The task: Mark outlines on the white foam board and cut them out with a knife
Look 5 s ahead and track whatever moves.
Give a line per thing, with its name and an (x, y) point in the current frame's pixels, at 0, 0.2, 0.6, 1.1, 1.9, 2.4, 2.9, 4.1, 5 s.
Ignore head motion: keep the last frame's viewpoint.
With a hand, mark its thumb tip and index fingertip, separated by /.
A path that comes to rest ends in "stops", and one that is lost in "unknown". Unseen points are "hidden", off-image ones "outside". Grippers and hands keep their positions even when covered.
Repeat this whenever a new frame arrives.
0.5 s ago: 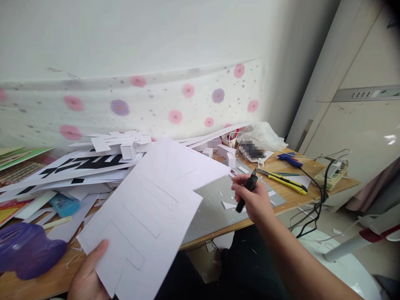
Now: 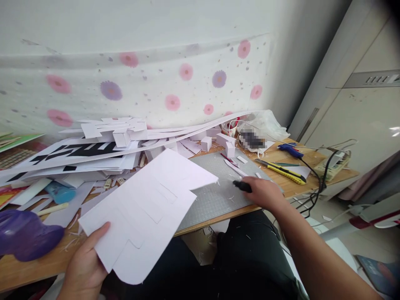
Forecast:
white foam board with pencil outlines: (146, 208) (168, 212) (176, 206) (179, 196) (181, 188) stops
black utility knife: (244, 186) (262, 176) (251, 187) (235, 195) (243, 188) (259, 180) hidden (247, 207) (247, 211)
left hand: (120, 227)/(115, 211) (142, 222)/(141, 211) (142, 207)/(133, 196) (184, 237)/(200, 212) (178, 214)/(190, 203) (203, 234)/(201, 202) (200, 226)/(207, 200) (225, 220)/(224, 196) (223, 220)/(224, 197)
right hand: (246, 191)/(241, 185) (251, 183)/(254, 174) (246, 193)/(243, 185) (236, 198)/(229, 191) (240, 185)/(236, 168) (245, 182)/(243, 169) unknown

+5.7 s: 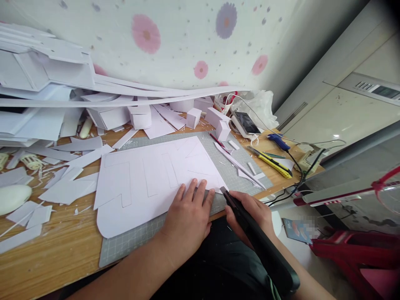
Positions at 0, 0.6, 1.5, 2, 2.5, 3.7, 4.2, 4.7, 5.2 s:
white foam board with pencil outlines: (159, 179) (159, 179) (159, 179) (159, 179) (159, 179) (165, 181) stops
black utility knife: (252, 232) (258, 241) (249, 207) (245, 211) (251, 234) (257, 237) (253, 205) (255, 206) (261, 205)
left hand: (209, 221)/(214, 191) (210, 221)/(213, 192) (212, 221)/(214, 192) (211, 222)/(213, 191) (211, 220)/(213, 192) (204, 231)/(213, 201) (116, 285)/(125, 273) outside outside/(80, 298)
right hand: (230, 207)/(228, 196) (234, 213)/(234, 200) (227, 190)/(226, 179) (227, 194)/(225, 184) (231, 211)/(228, 200) (233, 212)/(236, 196) (226, 190)/(227, 174) (228, 190)/(232, 175) (233, 192)/(232, 174)

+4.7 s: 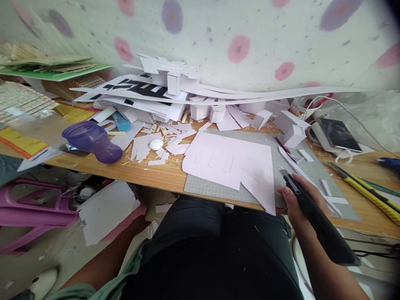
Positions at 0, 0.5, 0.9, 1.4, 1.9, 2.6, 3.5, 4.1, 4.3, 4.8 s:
black utility knife: (314, 214) (324, 216) (315, 186) (292, 180) (290, 180) (299, 189) (315, 200) (331, 214) (337, 217) (351, 225)
left hand: (154, 220)/(153, 215) (163, 210)/(161, 207) (234, 215)/(247, 211) (242, 193)/(253, 187) (241, 193)/(253, 186) (242, 193)/(254, 186) (241, 193)/(253, 186) stops
right hand: (283, 186)/(293, 177) (289, 190)/(293, 176) (276, 175)/(277, 167) (260, 172)/(258, 163) (260, 172)/(256, 164) (266, 179)/(260, 171) (279, 190)/(271, 178) (289, 201)/(279, 186) (292, 202)/(282, 189) (302, 209)/(291, 195)

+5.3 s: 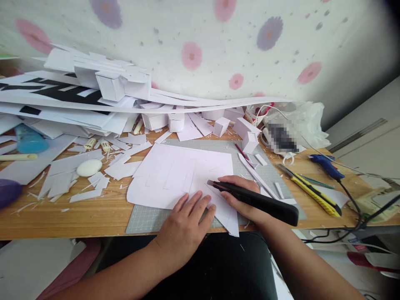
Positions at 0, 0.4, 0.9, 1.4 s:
black utility knife: (254, 199) (248, 198) (247, 199) (245, 201)

